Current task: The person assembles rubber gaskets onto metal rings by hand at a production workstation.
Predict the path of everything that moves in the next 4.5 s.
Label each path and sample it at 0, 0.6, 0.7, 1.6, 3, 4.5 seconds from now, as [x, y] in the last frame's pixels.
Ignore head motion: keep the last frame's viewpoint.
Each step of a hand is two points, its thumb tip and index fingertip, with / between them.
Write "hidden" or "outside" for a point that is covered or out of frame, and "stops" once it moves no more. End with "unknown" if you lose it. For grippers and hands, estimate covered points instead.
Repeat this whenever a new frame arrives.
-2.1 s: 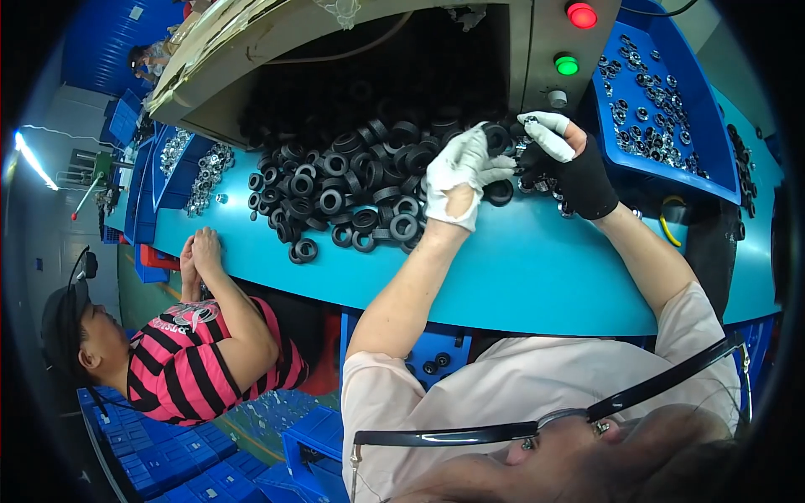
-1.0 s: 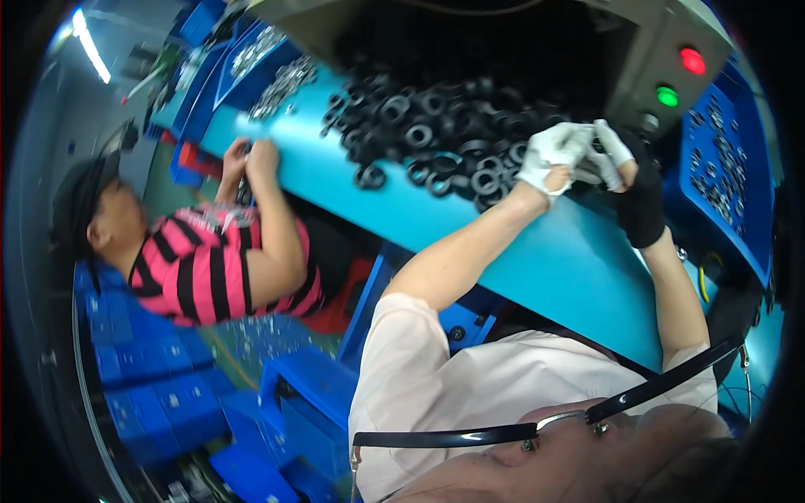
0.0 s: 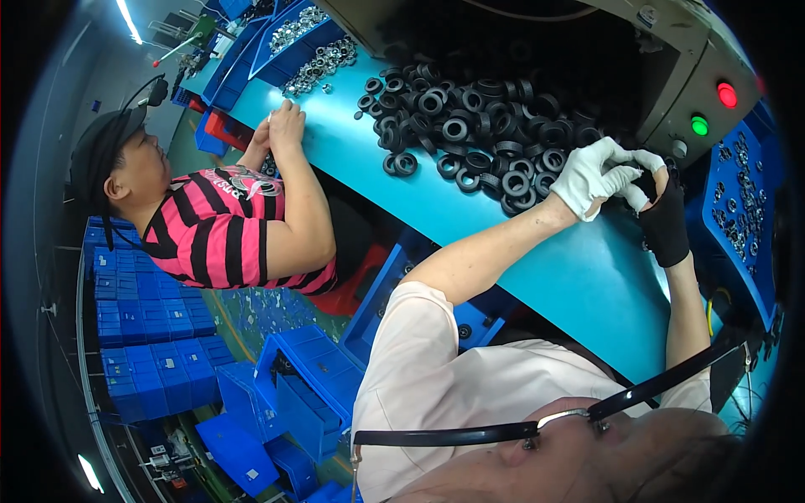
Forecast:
left hand: [633, 173]/[628, 166] [633, 167]/[629, 157] [635, 175]/[627, 160] [611, 145]/[614, 164] [632, 171]/[631, 173] [519, 231]/[530, 218]
right hand: [630, 186]/[635, 159] [633, 183]/[635, 151] [633, 187]/[634, 150] [619, 188]/[621, 155] [627, 189]/[634, 147] [618, 172]/[608, 149]

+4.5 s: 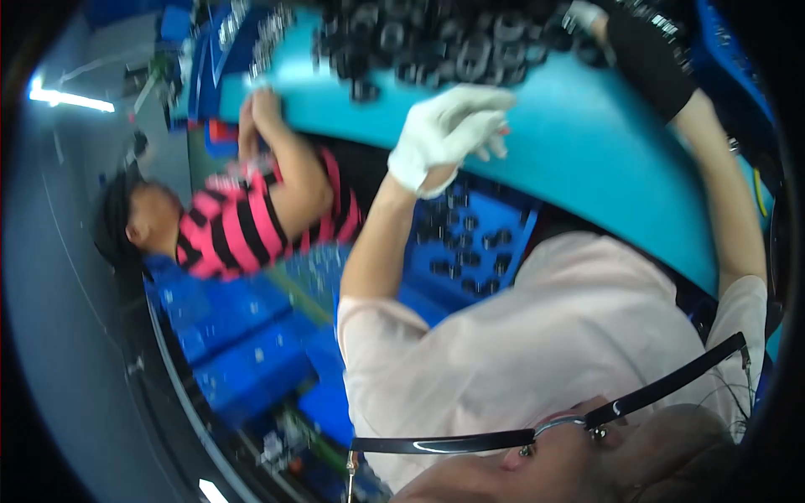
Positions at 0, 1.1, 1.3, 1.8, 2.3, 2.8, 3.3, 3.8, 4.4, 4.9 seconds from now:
shiny metal ring: hidden hidden hidden hidden hidden hidden hidden [660, 37] [656, 15] outside
right hand: [616, 27]/[593, 3] [583, 101]/[554, 64] [588, 97]/[557, 56] [592, 84]/[576, 64] [567, 138]/[538, 7] [518, 115]/[485, 6] [587, 86]/[575, 73] [659, 58]/[652, 28] [662, 44]/outside [613, 2]/outside

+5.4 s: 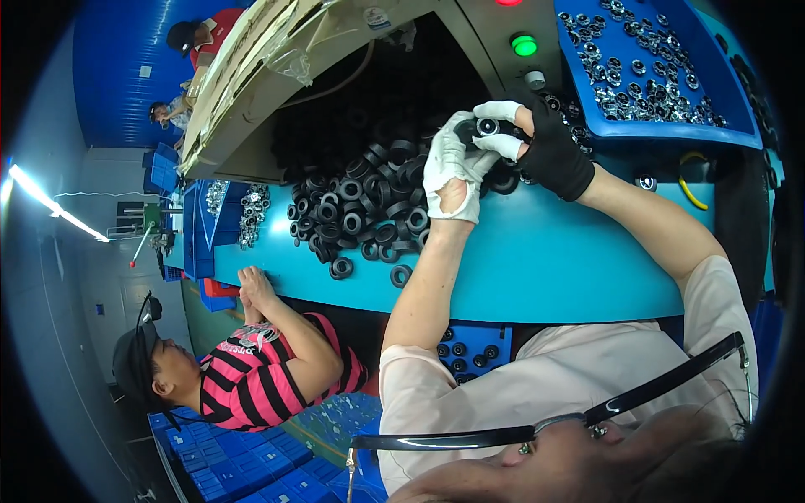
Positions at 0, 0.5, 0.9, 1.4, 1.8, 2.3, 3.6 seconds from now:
left hand: [449, 131]/[458, 115] [462, 125]/[469, 111] [445, 129]/[479, 141] [459, 130]/[485, 133] [444, 126]/[470, 126] [440, 125]/[468, 123] [508, 142]/[491, 122]
right hand: [490, 141]/[481, 114] [494, 128]/[484, 114] [492, 124]/[482, 118] [486, 153]/[475, 122] [495, 135]/[484, 107] [496, 135]/[487, 108] [509, 144]/[492, 115]

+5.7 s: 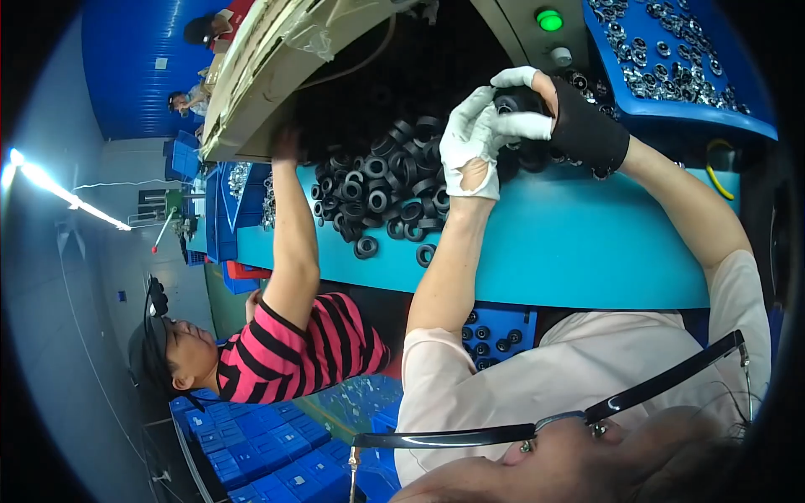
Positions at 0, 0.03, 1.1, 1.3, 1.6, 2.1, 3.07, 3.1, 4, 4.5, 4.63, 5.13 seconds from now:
left hand: [492, 106]/[487, 87] [488, 106]/[485, 89] [487, 108]/[495, 102] [491, 116]/[500, 113] [492, 105]/[498, 91] [502, 107]/[507, 94] [488, 105]/[491, 92] [474, 100]/[478, 88] [432, 223]/[439, 202] [456, 1]/outside [470, 10]/outside [465, 11]/outside
right hand: [509, 111]/[497, 86] [509, 122]/[497, 86] [507, 123]/[503, 99] [511, 123]/[506, 109] [505, 109]/[496, 92] [512, 153]/[482, 90] [517, 140]/[494, 97] [515, 132]/[494, 91] [535, 181]/[515, 167] [528, 206]/[499, 191] [521, 203]/[504, 193] [510, 195]/[499, 198]

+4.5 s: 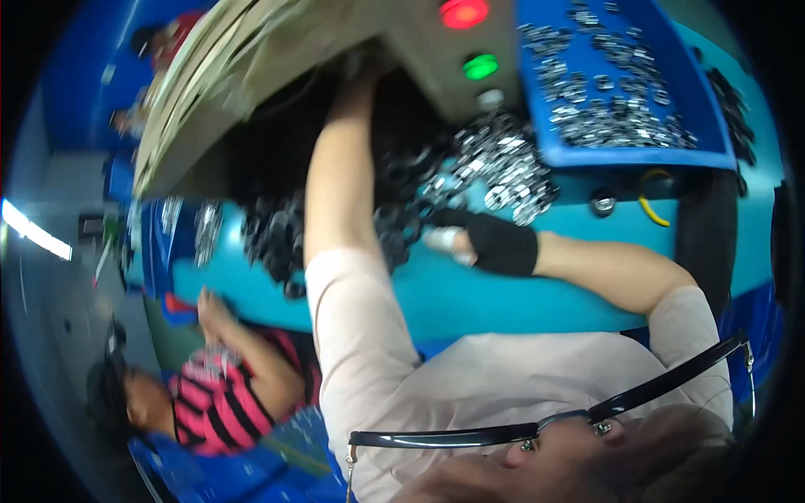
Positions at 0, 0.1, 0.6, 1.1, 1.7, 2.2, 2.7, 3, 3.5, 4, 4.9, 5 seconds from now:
left hand: [382, 40]/[373, 16] [395, 49]/[383, 17] [390, 52]/[381, 18] [359, 78]/[336, 64] [406, 158]/[424, 148] [408, 157]/[430, 148] [421, 165]/[437, 152] [403, 157]/[439, 149] [397, 159]/[426, 144] [392, 155]/[426, 146] [400, 157]/[429, 149] [404, 158]/[429, 147]
right hand: [450, 258]/[420, 246] [442, 261]/[425, 251] [431, 254]/[421, 255] [460, 236]/[426, 236] [462, 191]/[453, 149] [459, 173]/[450, 145] [455, 181]/[446, 154] [463, 171]/[453, 142] [459, 179]/[450, 147] stops

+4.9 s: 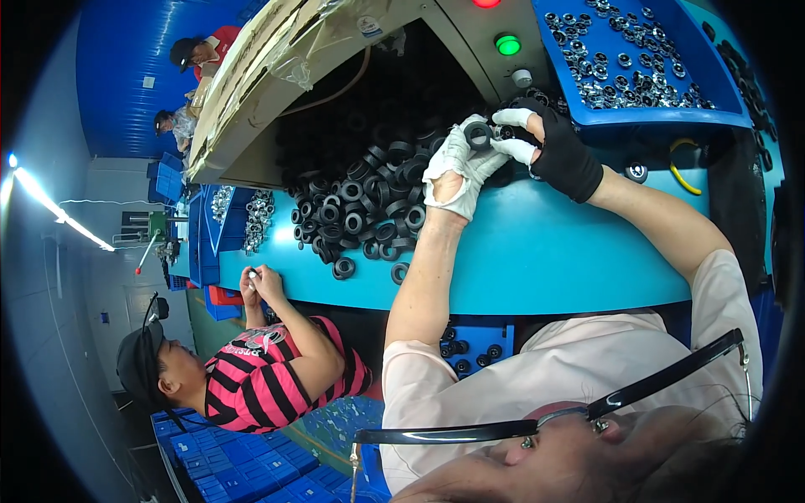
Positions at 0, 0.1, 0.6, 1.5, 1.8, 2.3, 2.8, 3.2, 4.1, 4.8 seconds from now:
stack of black gaskets with metal centers: hidden hidden hidden hidden hidden [489, 140] [494, 138] [493, 137] [463, 267] hidden
left hand: [452, 127]/[479, 123] [456, 128]/[478, 122] [493, 140]/[496, 128] [480, 141]/[492, 136] [483, 137]/[487, 127] [491, 141]/[482, 129] [474, 136]/[487, 133] [470, 130]/[487, 131] [453, 265]/[462, 252] [563, 415]/[636, 374]
right hand: [502, 144]/[499, 120] [501, 146]/[496, 120] [502, 156]/[493, 127] [499, 154]/[500, 140] [500, 129]/[496, 128] [502, 148]/[492, 132] [496, 154]/[484, 117] [500, 151]/[489, 124] [573, 182]/[569, 162] [551, 193]/[545, 182]

